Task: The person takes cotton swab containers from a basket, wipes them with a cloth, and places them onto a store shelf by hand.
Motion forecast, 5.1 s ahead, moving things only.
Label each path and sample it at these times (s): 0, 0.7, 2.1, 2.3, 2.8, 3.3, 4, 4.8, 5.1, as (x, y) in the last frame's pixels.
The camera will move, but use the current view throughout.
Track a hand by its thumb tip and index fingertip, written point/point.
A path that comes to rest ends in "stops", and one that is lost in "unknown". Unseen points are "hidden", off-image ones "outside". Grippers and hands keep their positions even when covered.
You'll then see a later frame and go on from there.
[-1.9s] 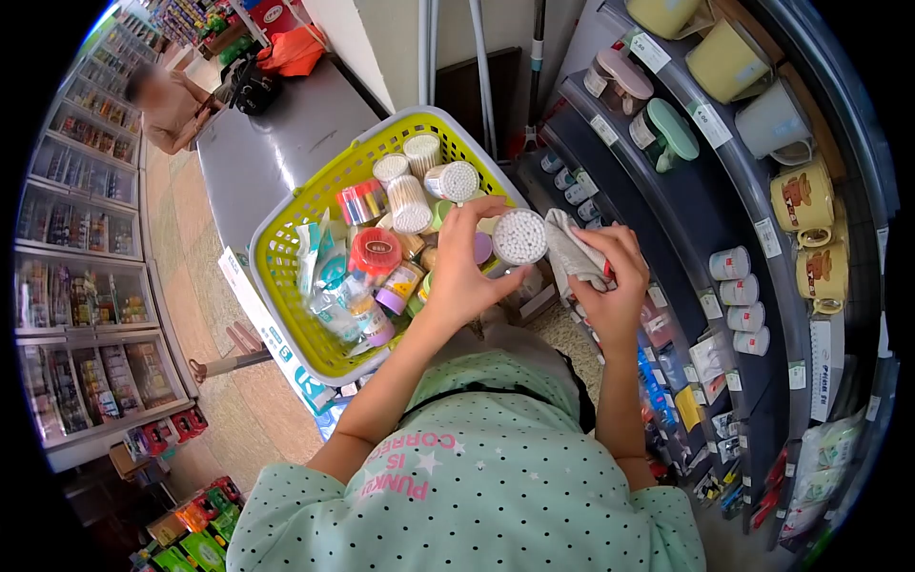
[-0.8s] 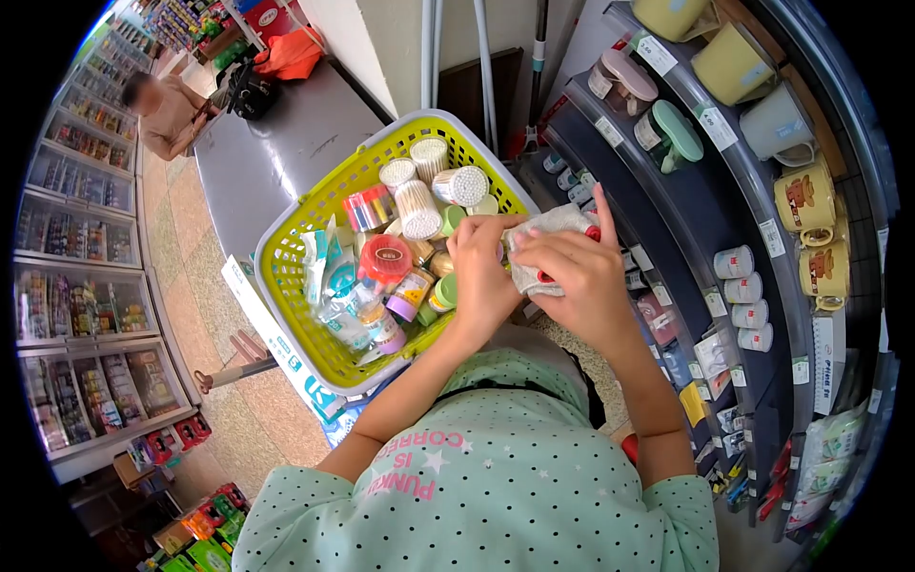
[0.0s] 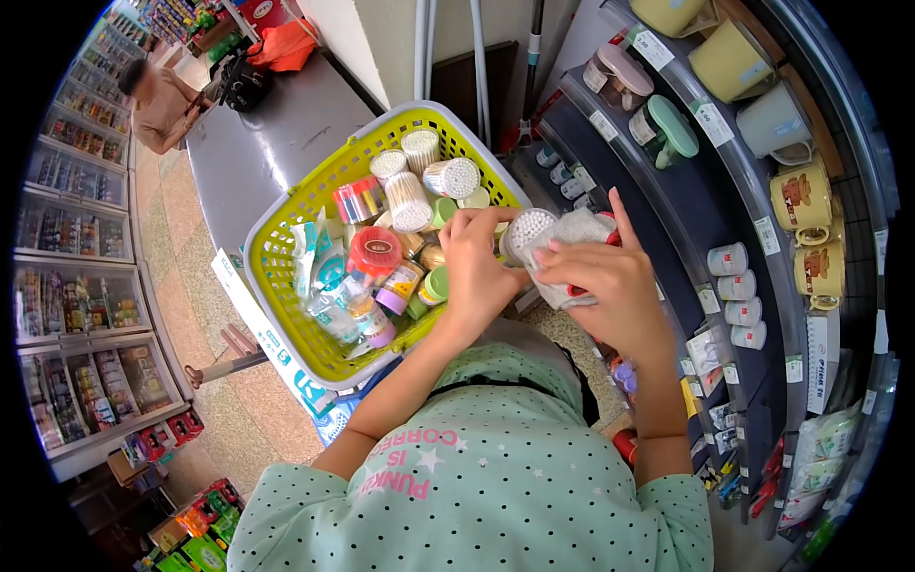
white cloth with red trim: (572, 250) (581, 262) (574, 254) (589, 257) (587, 262) (557, 287) (567, 265) (584, 246) (587, 250)
left hand: (529, 263)/(518, 217) (536, 267)/(517, 217) (519, 280)/(499, 239) (517, 281)/(493, 243) (519, 284)/(499, 247) (512, 277)/(502, 245) (515, 279)/(499, 246) (519, 279)/(501, 240) (519, 274)/(494, 238)
right hand: (560, 286)/(548, 276) (568, 292)/(553, 271) (572, 279)/(556, 248) (579, 268)/(581, 234) (565, 286)/(552, 253) (559, 305)/(534, 280) (552, 292)/(537, 259) (576, 271)/(557, 239) (574, 276)/(558, 243)

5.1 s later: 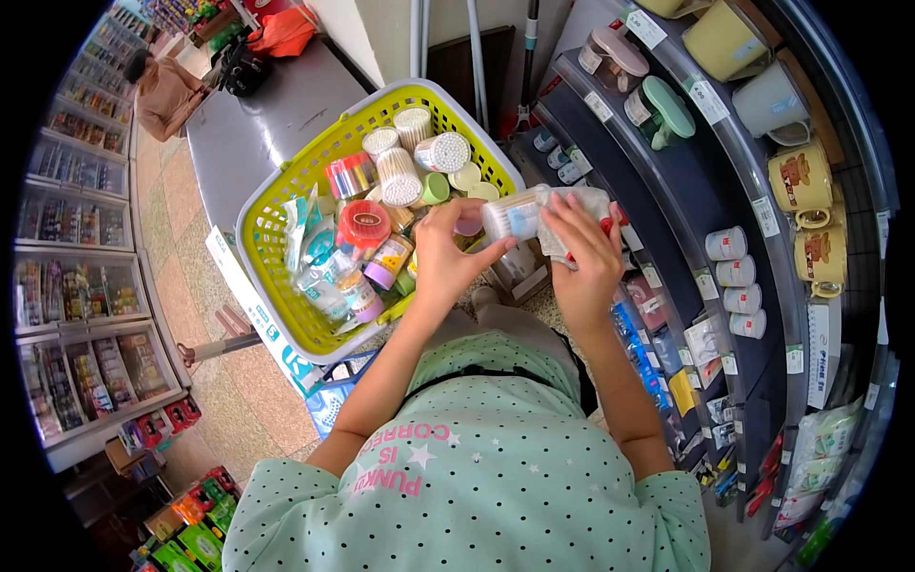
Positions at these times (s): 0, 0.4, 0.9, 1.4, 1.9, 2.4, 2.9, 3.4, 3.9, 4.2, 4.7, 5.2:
white cloth with red trim: (576, 220) (512, 257) (572, 219) (549, 237) (573, 219) (574, 218) (530, 251) (578, 225) (556, 231) (523, 256) (573, 222) (524, 246)
right hand: (563, 247)/(545, 211) (505, 287)/(477, 256) (559, 243)/(544, 204) (527, 263)/(515, 229) (570, 241)/(551, 206) (559, 245)/(547, 208) (515, 276)/(495, 245) (568, 245)/(553, 208) (537, 256)/(528, 224) (511, 285)/(488, 255) (563, 248)/(552, 207) (515, 273)/(493, 244)

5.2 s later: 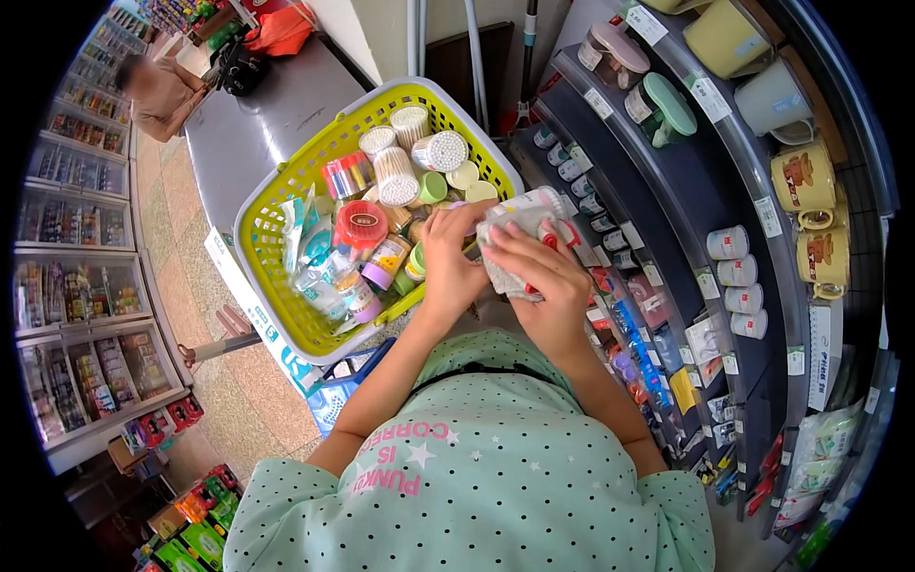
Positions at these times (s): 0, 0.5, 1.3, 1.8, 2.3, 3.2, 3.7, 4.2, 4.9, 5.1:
clear cotton swab container: (523, 210) (508, 219) (504, 230) (518, 227) (520, 229) (436, 195) (524, 244) (569, 318) (587, 395) (615, 405)
white cloth with red trim: (520, 249) (598, 238) (537, 226) (587, 212) (573, 262) (486, 224) (463, 175) stops
left hand: (501, 248)/(493, 206) (512, 250)/(495, 181) (508, 248)/(489, 180) (518, 252)/(488, 188) (518, 251)/(490, 195) (428, 224)/(364, 182) (497, 292)/(457, 195) (535, 344)/(549, 283) (560, 405)/(574, 369) (579, 412)/(598, 379)
right hand: (512, 275)/(488, 246) (589, 254)/(597, 205) (529, 259)/(495, 233) (598, 245)/(559, 227) (589, 290)/(546, 279) (464, 259)/(470, 192) (544, 269)/(549, 180) (563, 360)/(587, 281) (599, 414)/(643, 359) (621, 423)/(661, 376)

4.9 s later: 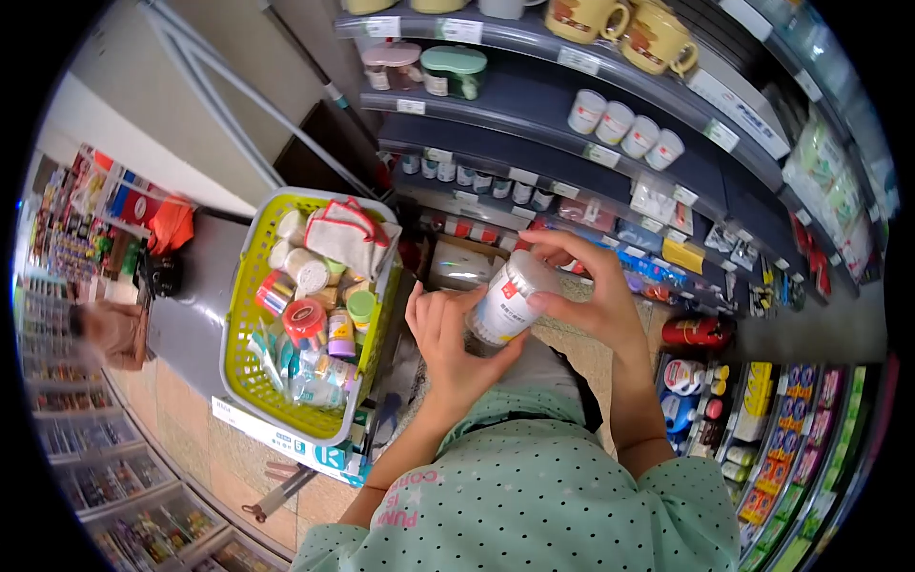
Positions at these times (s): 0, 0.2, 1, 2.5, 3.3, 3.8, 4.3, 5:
clear cotton swab container: (510, 300) (545, 291) (611, 157) (587, 111) stops
left hand: (515, 330)/(484, 290) (541, 325)/(516, 284) (622, 174)/(599, 147) (597, 121)/(575, 99) (593, 127)/(571, 103) (594, 134)/(569, 102) (589, 160)/(567, 135) (392, 272)/(371, 261)
right hand: (528, 305)/(526, 237) (559, 298)/(561, 237) (657, 176)/(663, 143) unknown

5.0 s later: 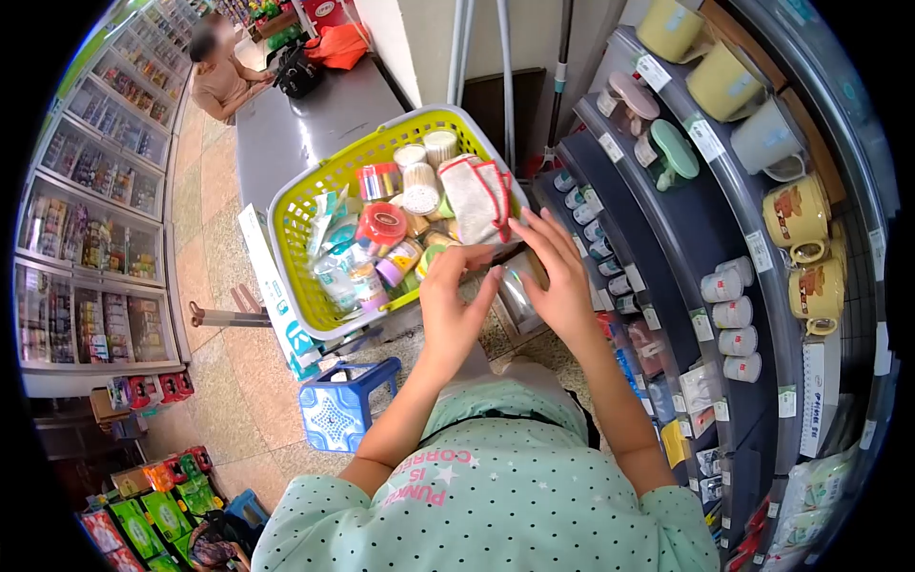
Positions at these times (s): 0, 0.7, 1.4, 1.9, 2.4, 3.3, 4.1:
white cloth with red trim: (476, 196) (478, 205) (468, 263) (495, 284) (488, 300) (481, 284) (449, 278)
clear cotton swab container: (420, 187) (420, 187) (420, 187) (420, 187) (421, 191) (420, 246) (439, 272)
left hand: (495, 273)/(488, 249) (449, 264)/(423, 213) (442, 290)/(444, 248) (410, 259)/(421, 224) (396, 188)/(432, 177) (414, 276)/(403, 220) (440, 297)/(422, 246)
right hand: (526, 274)/(514, 223) (492, 237)/(490, 218) (465, 286)/(464, 224) (485, 293)/(493, 278) (491, 312)/(489, 285) (472, 293)/(476, 264) (446, 297)/(428, 259)

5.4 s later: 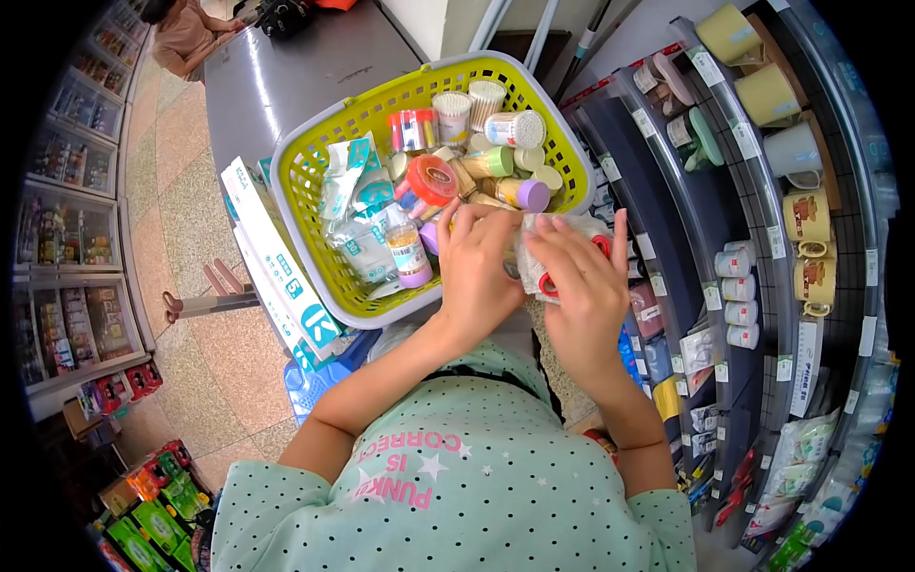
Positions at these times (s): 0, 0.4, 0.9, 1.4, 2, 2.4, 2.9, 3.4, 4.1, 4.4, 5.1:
white cloth with red trim: (558, 252) (575, 274) (580, 257) (585, 272) (588, 280) (626, 267) (560, 256) (594, 241) (567, 250) (607, 248) (575, 247)
clear cotton swab container: (526, 250) (531, 245) (528, 242) (530, 238) (514, 229) (532, 227) (532, 223) (531, 222) (543, 234) (550, 239) (551, 234)
left hand: (526, 259)/(521, 216) (530, 265)/(518, 218) (523, 272)/(515, 221) (529, 265)/(515, 213) (514, 259)/(516, 200) (526, 261)/(508, 198) (510, 260)/(506, 204) (512, 258)/(504, 201) (527, 268)/(524, 214) stops
right hand: (551, 267)/(533, 237) (563, 300)/(542, 290) (577, 275)/(557, 241) (580, 279)/(557, 254) (576, 285)/(573, 257) (612, 268)/(625, 239) (546, 275)/(535, 244) (586, 256)/(568, 236) (565, 276)/(539, 257) (607, 267)/(586, 242) (568, 273)/(545, 255)

